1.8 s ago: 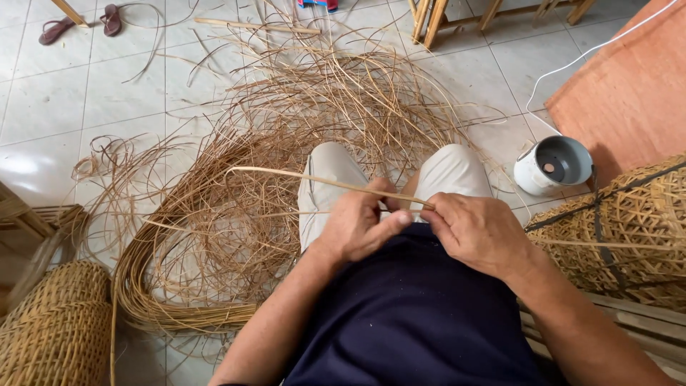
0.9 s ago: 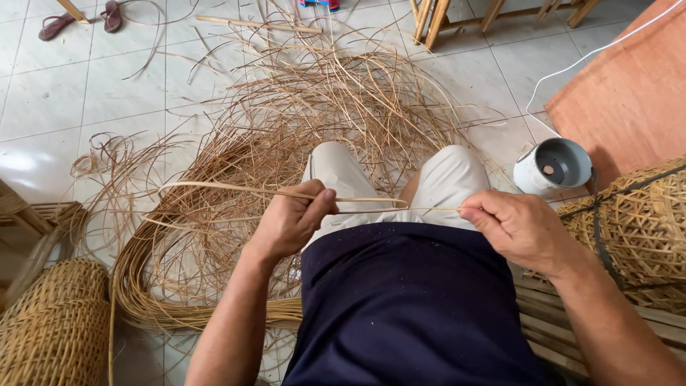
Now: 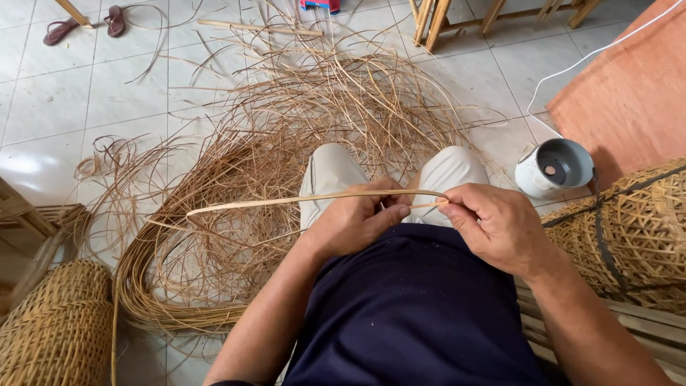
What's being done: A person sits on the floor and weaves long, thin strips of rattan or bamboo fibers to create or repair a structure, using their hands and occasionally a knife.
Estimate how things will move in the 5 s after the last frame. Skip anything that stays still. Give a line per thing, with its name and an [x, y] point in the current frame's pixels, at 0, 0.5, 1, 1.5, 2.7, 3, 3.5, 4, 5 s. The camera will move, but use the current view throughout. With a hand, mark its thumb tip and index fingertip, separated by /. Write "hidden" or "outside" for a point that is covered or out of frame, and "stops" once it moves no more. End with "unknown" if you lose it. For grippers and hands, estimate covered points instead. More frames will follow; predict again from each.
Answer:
long thin rattan strip: [420, 193] [398, 208] [417, 212] [426, 198] [410, 201] [419, 207] [412, 211] [412, 227] [406, 210]
left hand: [407, 213]/[403, 209] [418, 205]/[411, 215] [369, 195]/[368, 209] [426, 213]/[410, 203] [391, 209]/[388, 207] [438, 222]/[409, 209] [390, 177]/[402, 200] [377, 197]/[380, 235] [432, 216]/[420, 218]
right hand: [446, 201]/[445, 208] [429, 217]/[431, 219] [472, 228]/[473, 223] [444, 208]/[450, 213] [440, 204]/[447, 215] [428, 213]/[446, 228] [424, 215]/[423, 217] [436, 227]/[436, 227] [430, 231]/[431, 235]

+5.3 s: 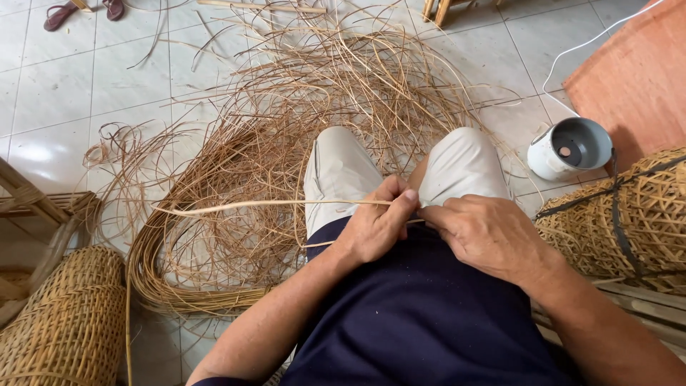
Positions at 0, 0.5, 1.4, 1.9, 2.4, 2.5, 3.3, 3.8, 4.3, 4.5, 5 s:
long thin rattan strip: [415, 221] [409, 231] [387, 218] [410, 230] [406, 231] [411, 223] [437, 208] [431, 219] [428, 231] [430, 216] [438, 196]
left hand: [417, 192]/[416, 209] [389, 224]/[388, 252] [413, 214]/[399, 237] [397, 230]/[385, 257] [351, 244]/[342, 258] [362, 241]/[349, 254] [427, 201]/[408, 225] [413, 196]/[411, 231] [396, 221]/[382, 245] [419, 232]/[409, 231] [399, 197]/[407, 160]
right hand: [431, 223]/[427, 220] [432, 226]/[421, 228] [416, 227]/[429, 228] [426, 228]/[435, 237] [464, 230]/[462, 226] [458, 233]/[457, 224] [451, 212]/[448, 220] [457, 221]/[441, 233] [479, 242]/[473, 240] [455, 236]/[465, 244] [471, 219]/[467, 214]

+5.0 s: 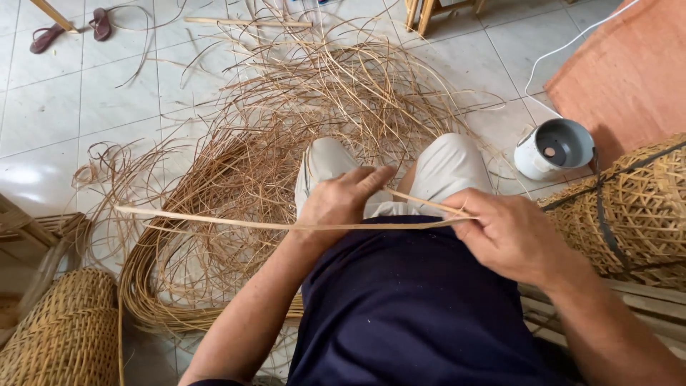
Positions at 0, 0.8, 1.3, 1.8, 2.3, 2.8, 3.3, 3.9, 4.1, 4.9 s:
long thin rattan strip: [423, 202] [404, 227] [406, 228] [407, 220] [403, 229] [416, 233] [425, 236] [427, 220] [436, 219] [426, 226]
left hand: [387, 204]/[393, 168] [391, 211]/[395, 220] [355, 209]/[364, 221] [397, 233]/[398, 224] [425, 231]/[402, 223] [389, 223]/[388, 228] [412, 235]/[402, 233] [403, 226]/[412, 216] [406, 220]/[415, 206] [420, 219]/[415, 219]
right hand: [456, 223]/[453, 218] [413, 226]/[420, 234] [457, 238]/[454, 231] [427, 222]/[433, 229] [432, 229]/[427, 231] [449, 242]/[446, 236] [436, 247]/[426, 235] [460, 228]/[456, 220] [459, 230]/[459, 223] [443, 233]/[428, 235]

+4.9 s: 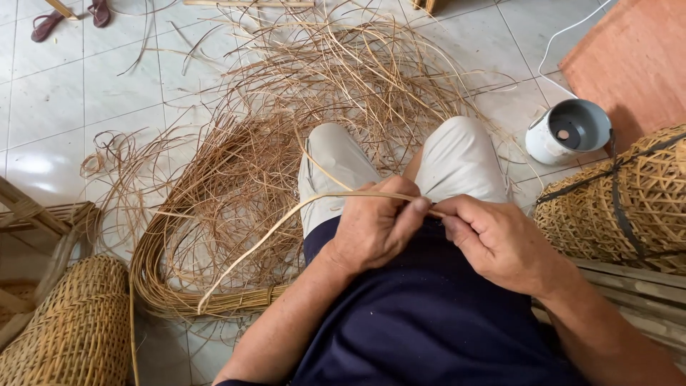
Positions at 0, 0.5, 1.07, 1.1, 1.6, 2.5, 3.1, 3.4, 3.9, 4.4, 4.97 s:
long thin rattan strip: [433, 212] [421, 219] [417, 219] [417, 219] [443, 186] [436, 206] [406, 204] [422, 209] [429, 201] [412, 211] [426, 206]
left hand: [426, 205]/[422, 204] [389, 187]/[391, 191] [391, 220]/[393, 205] [387, 219]/[389, 204] [340, 118]/[314, 135] [431, 230]/[426, 179] [355, 151]/[386, 155] [410, 216]/[407, 192] [419, 189]/[427, 187] [365, 163]/[375, 167] [421, 205]/[408, 207]
right hand: [450, 219]/[435, 221] [469, 238]/[451, 230] [449, 229]/[444, 227] [453, 228]/[450, 226] [502, 222]/[498, 213] [434, 206]/[434, 222] [442, 218]/[423, 231] [460, 222]/[444, 235] [443, 207]/[426, 217] [462, 225]/[449, 226] [433, 215]/[435, 226]

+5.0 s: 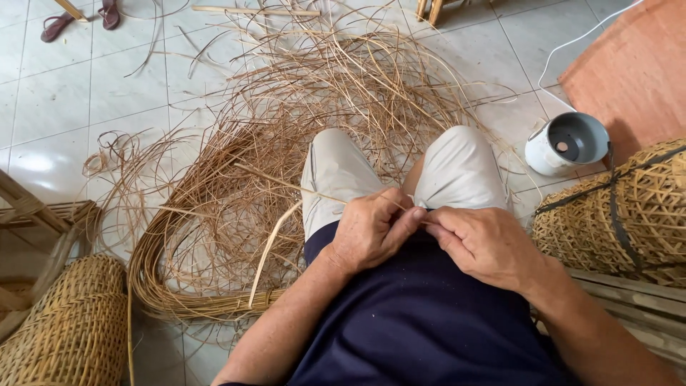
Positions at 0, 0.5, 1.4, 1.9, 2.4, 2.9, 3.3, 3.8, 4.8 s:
long thin rattan strip: [427, 217] [422, 215] [485, 162] [517, 149] [548, 136] [563, 119] [532, 141] [462, 188] [416, 186]
left hand: [422, 215]/[409, 217] [379, 182]/[379, 190] [372, 149]/[365, 147] [254, 95]/[243, 104] [246, 15]/[205, 19] [290, 54]/[272, 65] [177, 134]/[111, 56] [468, 207]/[464, 193] [429, 208]/[425, 209]
right hand: [434, 225]/[436, 236] [474, 237]/[462, 234] [539, 177]/[526, 179] [598, 179]/[579, 178] [625, 176]/[602, 172] outside/[669, 172] [606, 177]/[594, 175] [456, 216]/[465, 231] [422, 227]/[434, 241]

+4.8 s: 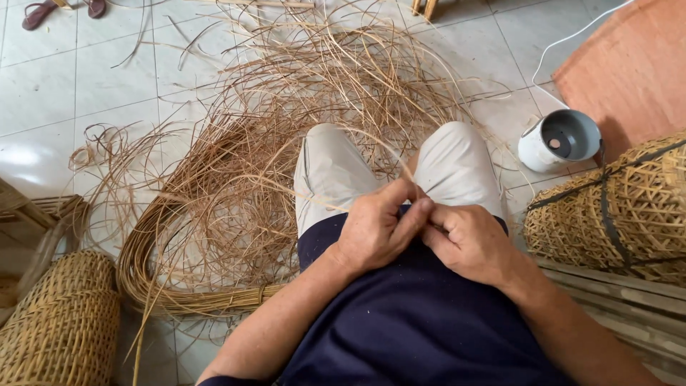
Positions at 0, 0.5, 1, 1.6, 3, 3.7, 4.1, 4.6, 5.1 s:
long thin rattan strip: [414, 182] [396, 231] [402, 217] [413, 203] [400, 226] [409, 223] [420, 233] [409, 238] [411, 245]
left hand: [427, 205]/[423, 206] [378, 210]/[385, 215] [327, 198]/[320, 202] [396, 189]/[376, 169] [389, 210]/[383, 221] [356, 235]/[342, 239] [383, 271]/[365, 271] [366, 260]/[355, 256] [374, 274]/[359, 264]
right hand: [418, 224]/[431, 238] [418, 228]/[419, 244] [484, 222]/[473, 227] [427, 205]/[430, 218] [417, 224]/[416, 233] [454, 225]/[445, 221] [448, 235]/[440, 227] [445, 241]/[434, 236] [450, 249]/[439, 239]

